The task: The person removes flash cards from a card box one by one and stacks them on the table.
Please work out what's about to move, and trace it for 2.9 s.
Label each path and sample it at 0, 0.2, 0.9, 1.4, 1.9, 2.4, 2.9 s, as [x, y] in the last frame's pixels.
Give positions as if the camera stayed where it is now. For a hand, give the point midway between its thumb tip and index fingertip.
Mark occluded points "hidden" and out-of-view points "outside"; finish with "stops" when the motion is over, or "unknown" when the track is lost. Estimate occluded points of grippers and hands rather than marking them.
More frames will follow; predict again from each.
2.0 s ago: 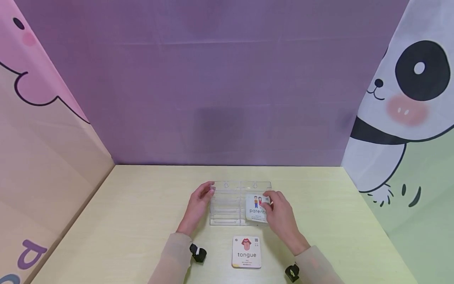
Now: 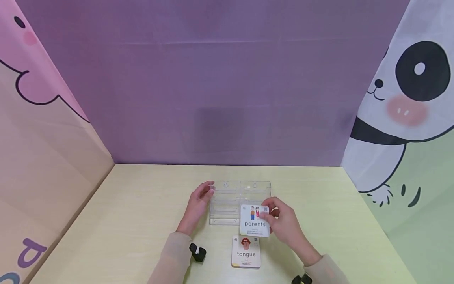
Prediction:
parents flash card: [255, 221] [254, 223] [250, 233] [248, 239] [248, 246] [246, 248] [246, 250]
right hand: [254, 209] [253, 211] [248, 221] [246, 226] [245, 232] [243, 235] [244, 237]

